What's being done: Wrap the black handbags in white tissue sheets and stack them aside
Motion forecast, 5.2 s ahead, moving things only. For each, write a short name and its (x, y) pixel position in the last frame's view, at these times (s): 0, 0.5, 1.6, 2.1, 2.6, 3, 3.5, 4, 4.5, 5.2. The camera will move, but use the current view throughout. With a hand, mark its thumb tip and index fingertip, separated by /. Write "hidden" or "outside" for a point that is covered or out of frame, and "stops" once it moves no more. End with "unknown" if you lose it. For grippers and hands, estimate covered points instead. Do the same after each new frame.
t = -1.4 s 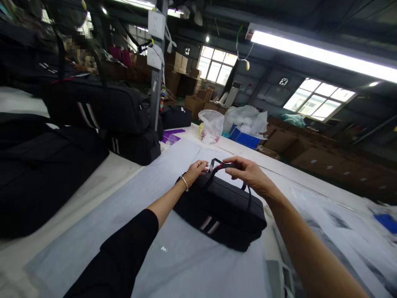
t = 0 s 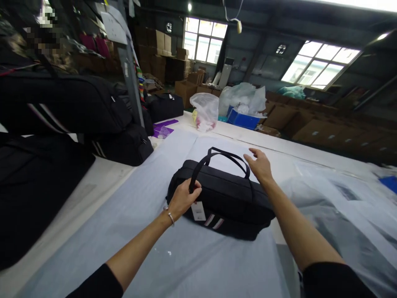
black handbag with stripes and tag: (222, 201) (227, 200) (228, 195) (227, 200) (224, 200) stops
white tissue sheet: (208, 252) (208, 252) (208, 252) (208, 252) (208, 252) (215, 274) (217, 276) stops
left hand: (200, 188)/(200, 188) (215, 155)/(215, 156) (217, 154)/(217, 152) (214, 162)/(212, 159) (154, 254)/(159, 249) outside outside outside outside outside
right hand: (243, 155)/(247, 151) (242, 166)/(234, 176) (210, 224)/(211, 209) (212, 221)/(212, 223) (214, 282)/(210, 271) outside outside outside outside outside

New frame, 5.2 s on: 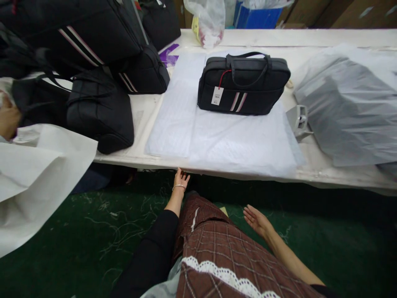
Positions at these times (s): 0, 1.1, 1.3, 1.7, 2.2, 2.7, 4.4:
white tissue sheet: (241, 137) (242, 134) (242, 136) (241, 137) (240, 142) (234, 152) (258, 85)
left hand: (179, 168)/(181, 169) (191, 171)/(195, 170) (196, 174)/(196, 175) (200, 172)/(199, 174) (203, 176)/(199, 179) (202, 186)/(198, 185) outside
right hand: (247, 208)/(248, 206) (245, 220)/(246, 218) (243, 220)/(243, 218) (237, 212)/(237, 210) (238, 213)/(239, 211) (253, 189)/(247, 187) (358, 7)/(351, 0)

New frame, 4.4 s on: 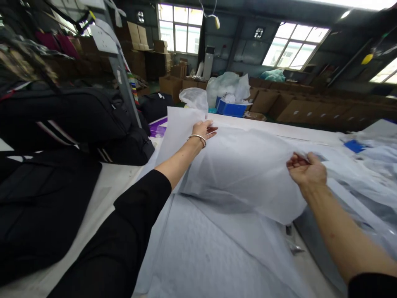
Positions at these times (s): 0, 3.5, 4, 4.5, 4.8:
black handbag with stripes and tag: (233, 174) (221, 240) (222, 228) (219, 231) (219, 231)
white tissue sheet: (239, 170) (221, 230) (219, 222) (224, 215) (225, 218)
left hand: (213, 120)/(208, 121) (108, 217)/(129, 230) (139, 194)/(144, 188) (157, 174)/(156, 169) (137, 193)/(138, 185)

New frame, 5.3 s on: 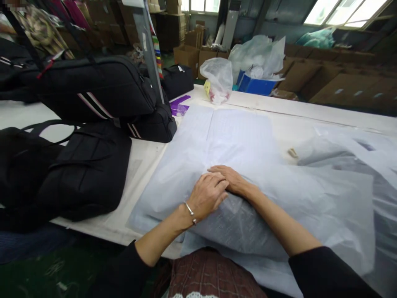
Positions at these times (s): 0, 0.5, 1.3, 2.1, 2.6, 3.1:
black handbag with stripes and tag: (242, 217) (232, 213) (242, 211) stops
white tissue sheet: (251, 207) (237, 209) (236, 210) (237, 209) (237, 209) (238, 213)
left hand: (228, 194)/(230, 185) (222, 175)/(216, 174) (219, 169)/(213, 172) (214, 167)/(212, 169) (223, 163)/(215, 172) (217, 174)/(210, 176)
right hand: (213, 180)/(206, 176) (305, 173)/(314, 165) (299, 203)/(304, 214) (234, 168)/(233, 172) (240, 165)/(244, 177) (239, 173)/(244, 175)

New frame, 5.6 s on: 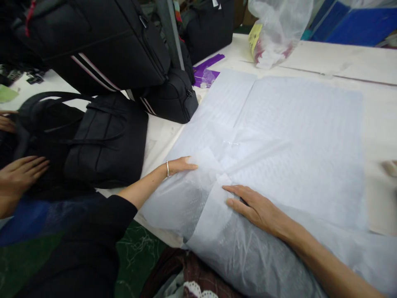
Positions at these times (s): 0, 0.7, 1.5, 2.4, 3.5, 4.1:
black handbag with stripes and tag: (254, 252) (260, 244) (271, 207) (276, 212) (263, 293) (273, 287)
white tissue sheet: (242, 228) (245, 224) (260, 196) (260, 199) (288, 281) (289, 278)
left hand: (200, 166)/(199, 164) (214, 163)/(206, 165) (237, 133)/(242, 124) (236, 131)/(235, 130) (227, 229)/(223, 228) (223, 235)/(230, 231)

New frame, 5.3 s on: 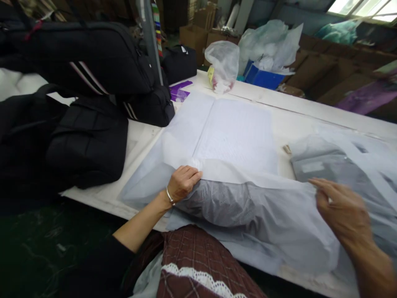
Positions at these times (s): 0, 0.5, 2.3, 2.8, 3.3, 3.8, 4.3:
black handbag with stripes and tag: (230, 201) (220, 204) (233, 203) (244, 213) (234, 216) (220, 204) (212, 202)
white tissue sheet: (236, 199) (222, 200) (240, 200) (251, 208) (234, 211) (208, 197) (202, 194)
piece of clear tape: hidden hidden hidden hidden (336, 233) (190, 175) (192, 177)
left hand: (199, 177)/(203, 175) (198, 182)/(200, 179) (199, 184)/(196, 175) (203, 191)/(199, 178) (202, 198)/(201, 180) (196, 204)/(198, 184) (193, 203)/(196, 185)
right hand: (314, 191)/(301, 179) (199, 196)/(199, 173) unknown

